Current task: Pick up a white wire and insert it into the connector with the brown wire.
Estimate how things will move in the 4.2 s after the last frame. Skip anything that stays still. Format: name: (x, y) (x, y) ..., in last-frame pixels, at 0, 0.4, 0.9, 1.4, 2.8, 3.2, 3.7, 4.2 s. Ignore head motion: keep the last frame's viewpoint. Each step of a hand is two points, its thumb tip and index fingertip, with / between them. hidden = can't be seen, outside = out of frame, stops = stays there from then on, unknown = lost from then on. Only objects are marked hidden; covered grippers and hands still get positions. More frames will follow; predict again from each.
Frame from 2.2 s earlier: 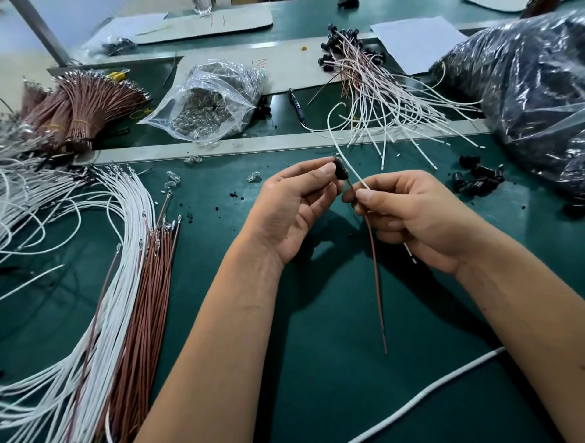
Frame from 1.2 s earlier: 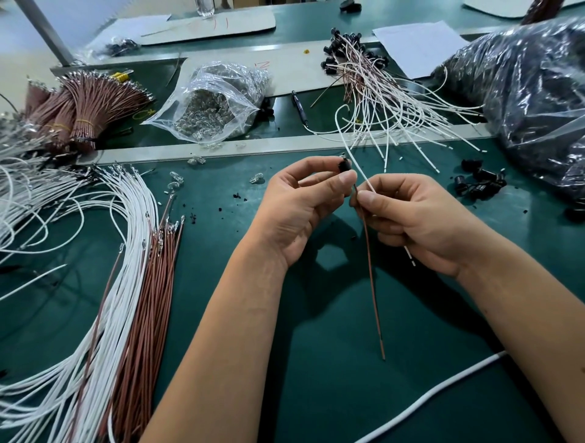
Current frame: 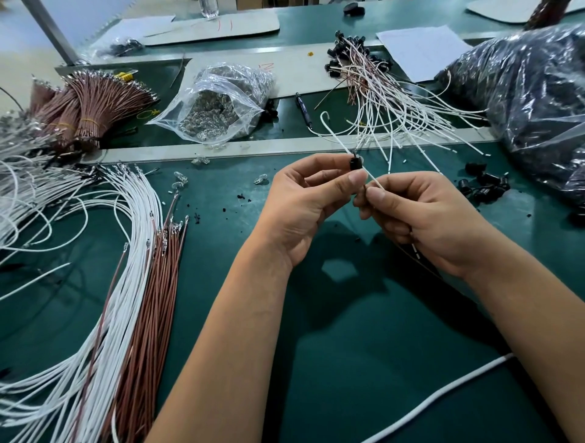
black connector: (356, 164) (351, 160) (353, 164) (364, 173) (354, 196) (343, 191) (350, 193) (359, 190)
brown wire: (405, 251) (403, 251) (404, 252) (406, 242) (281, 273) (273, 271) (274, 275) hidden
white wire: (367, 174) (366, 177) (370, 178) (376, 177) (487, 132) (472, 144) (470, 145) (460, 148)
left hand: (363, 181)/(357, 167) (357, 177)/(354, 165) (334, 156)/(347, 162) (370, 197)/(358, 174) (351, 210)/(351, 191) (343, 206)/(338, 191) (348, 208)/(344, 194) (356, 207)/(352, 192)
right hand: (371, 191)/(359, 203) (368, 198)/(355, 206) (370, 198)/(359, 208) (368, 190)/(365, 207) (441, 130)/(413, 164) (388, 171)/(388, 175) (384, 175)/(382, 178) (372, 184)/(372, 188)

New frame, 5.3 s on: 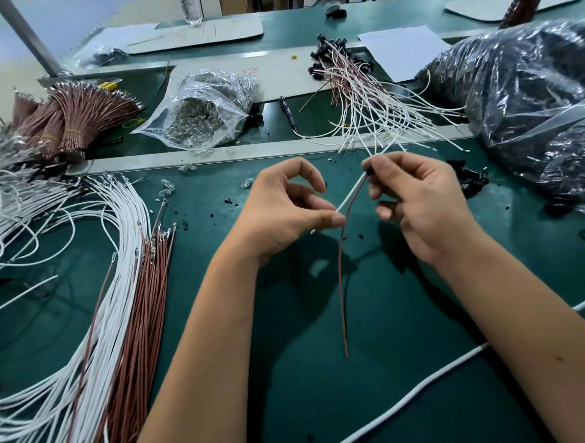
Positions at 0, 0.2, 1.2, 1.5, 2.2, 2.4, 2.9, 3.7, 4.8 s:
black connector: (369, 170) (411, 142) (352, 180) (318, 164) (324, 167) (341, 175) (342, 173) (341, 165) (348, 173)
brown wire: (340, 258) (378, 232) (362, 287) (360, 257) (357, 257) (362, 255) (363, 250) (356, 249) (361, 247)
white wire: (358, 185) (377, 195) (320, 310) (363, 304) (369, 301) (371, 304) (373, 305) (379, 302) (381, 307)
left hand: (342, 227)/(322, 201) (320, 292)/(332, 260) (351, 187)/(350, 189) (337, 179)/(324, 165) (333, 183)/(325, 171) (350, 194)/(342, 176) (349, 197)/(338, 176) (347, 189)/(336, 168) (353, 196)/(347, 168)
right hand: (374, 162)/(366, 170) (415, 138)/(401, 146) (358, 177)/(337, 182) (336, 193)/(342, 199) (334, 206)/(334, 211) (338, 192)/(341, 192) (342, 189)/(339, 187) (345, 188)/(338, 191) (354, 185)/(343, 186)

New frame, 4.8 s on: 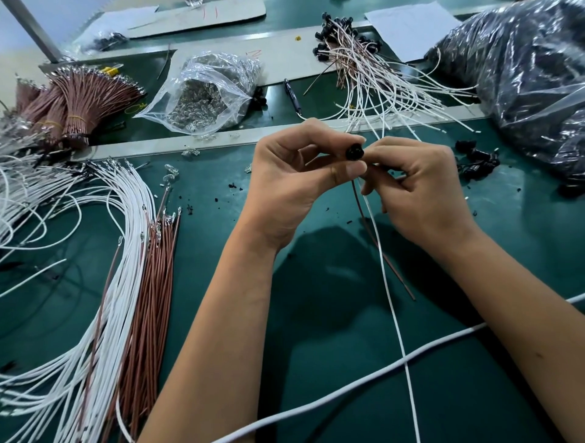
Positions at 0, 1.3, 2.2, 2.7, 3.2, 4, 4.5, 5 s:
black connector: (355, 152) (324, 125) (289, 146) (318, 153) (324, 165) (327, 176) (329, 183) (331, 178)
brown wire: (367, 228) (349, 222) (246, 246) hidden hidden hidden hidden hidden
white wire: (387, 288) (388, 274) (312, 294) (278, 295) (293, 295) (276, 300) (265, 305) (265, 302)
small clear bulb: hidden hidden hidden (343, 157) (335, 161) (338, 175) (338, 182) (340, 177)
left hand: (359, 176)/(353, 146) (330, 149)/(325, 129) (291, 163)/(287, 148) (317, 174)/(319, 151) (322, 179)/(326, 156) (323, 189)/(323, 171) (325, 195)/(328, 175) (327, 192)/(327, 177)
right hand: (360, 166)/(349, 168) (338, 186)/(333, 186) (314, 161)/(306, 165) (353, 142)/(341, 151) (341, 156)/(344, 154) (343, 178)/(344, 177) (340, 187)/(345, 187) (342, 183)/(342, 178)

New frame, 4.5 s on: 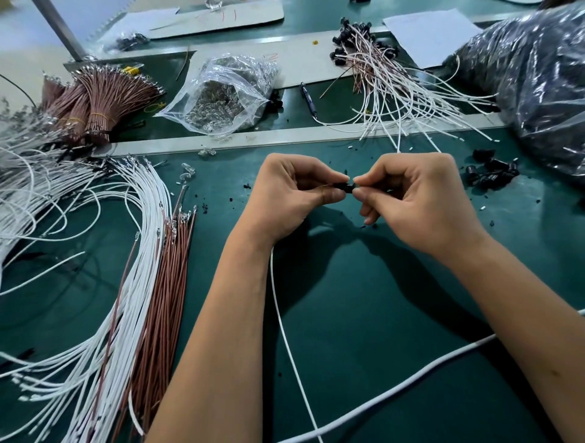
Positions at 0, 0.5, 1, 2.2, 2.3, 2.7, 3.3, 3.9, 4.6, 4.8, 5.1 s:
black connector: (345, 187) (347, 183) (345, 180) (350, 182) (349, 183) (349, 182) (350, 187) (352, 208) (380, 113) (373, 56) (375, 37)
brown wire: hidden hidden hidden (218, 278) (218, 278) (216, 279) (212, 277) (203, 277) (331, 195) (366, 173) (399, 128)
white wire: (276, 306) (276, 303) (274, 303) (275, 308) (275, 309) (272, 308) (269, 313) (260, 329) (324, 266) (375, 235) (434, 185)
small clear bulb: (354, 186) (356, 182) (356, 179) (361, 181) (360, 182) (360, 182) (360, 187) (358, 209) hidden hidden hidden
left hand: (340, 199)/(343, 180) (342, 197)/(343, 182) (341, 195)/(339, 179) (345, 199)/(346, 183) (344, 199)/(346, 183) (345, 195)/(345, 177) (346, 201)/(344, 187) (346, 220)/(346, 205) (382, 137)/(371, 126) (385, 71)/(368, 74) (386, 74)/(387, 102)
right hand: (355, 192)/(360, 192) (358, 187)/(358, 182) (358, 184)/(357, 184) (364, 185)/(368, 187) (362, 186)/(368, 189) (365, 184)/(369, 186) (361, 190)/(367, 194) (358, 213)/(361, 214) (371, 146)/(362, 166) (354, 140)/(349, 161) (388, 63)/(375, 65)

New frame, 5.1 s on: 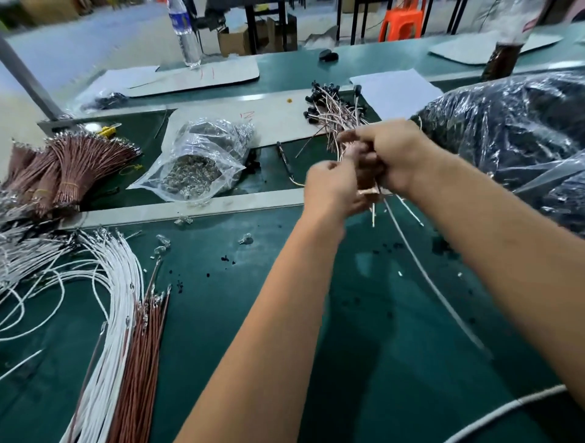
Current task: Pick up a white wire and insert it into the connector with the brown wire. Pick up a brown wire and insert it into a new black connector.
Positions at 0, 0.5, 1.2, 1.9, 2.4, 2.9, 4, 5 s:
black connector: (343, 115) (344, 89) hidden hidden hidden hidden hidden hidden
white wire: (411, 251) (389, 155) hidden hidden hidden hidden hidden hidden
black connector: hidden hidden hidden hidden hidden hidden (308, 246) (341, 242)
brown wire: hidden hidden hidden hidden (203, 240) (326, 211) (397, 229) (437, 222)
left hand: (356, 150)/(359, 171) (386, 171)/(392, 166) (435, 244)/(431, 234) (100, 302)/(104, 312) (197, 263)/(204, 295) (329, 217)/(342, 235) (307, 259)/(312, 222) (344, 257)/(331, 239)
right hand: (357, 136)/(345, 140) (345, 91)/(349, 94) (436, 149)/(431, 151) (146, 319)/(148, 325) (209, 216)/(213, 223) (329, 276)/(340, 288) (356, 247)/(365, 245) (364, 234)/(369, 238)

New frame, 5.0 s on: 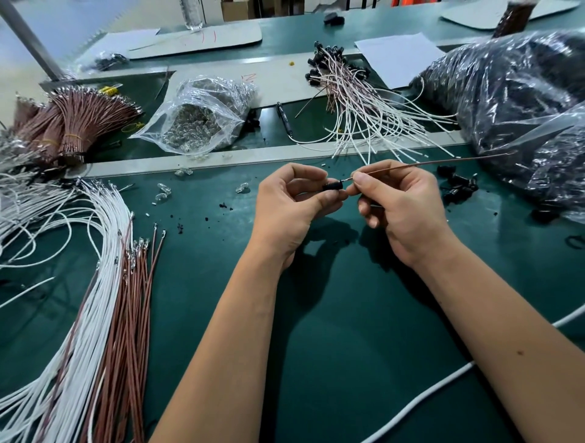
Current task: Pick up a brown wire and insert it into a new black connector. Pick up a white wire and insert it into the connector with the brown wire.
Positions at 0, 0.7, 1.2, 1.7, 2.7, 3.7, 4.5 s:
black connector: (333, 186) (338, 188) (344, 188) (327, 168) (313, 164) hidden (223, 184)
brown wire: (425, 163) (425, 159) (424, 132) (307, 144) (324, 228) (95, 318) (206, 243)
left hand: (336, 200)/(323, 184) (344, 206)/(329, 188) (345, 195)/(340, 183) (339, 178)/(328, 169) (324, 176)/(308, 162) (42, 234)/(26, 236) (234, 194)/(218, 183)
right hand: (355, 178)/(359, 180) (355, 174)/(362, 182) (346, 171)/(350, 184) (335, 188)/(337, 195) (318, 225)/(321, 236) (99, 229)/(97, 219) (253, 73)/(249, 85)

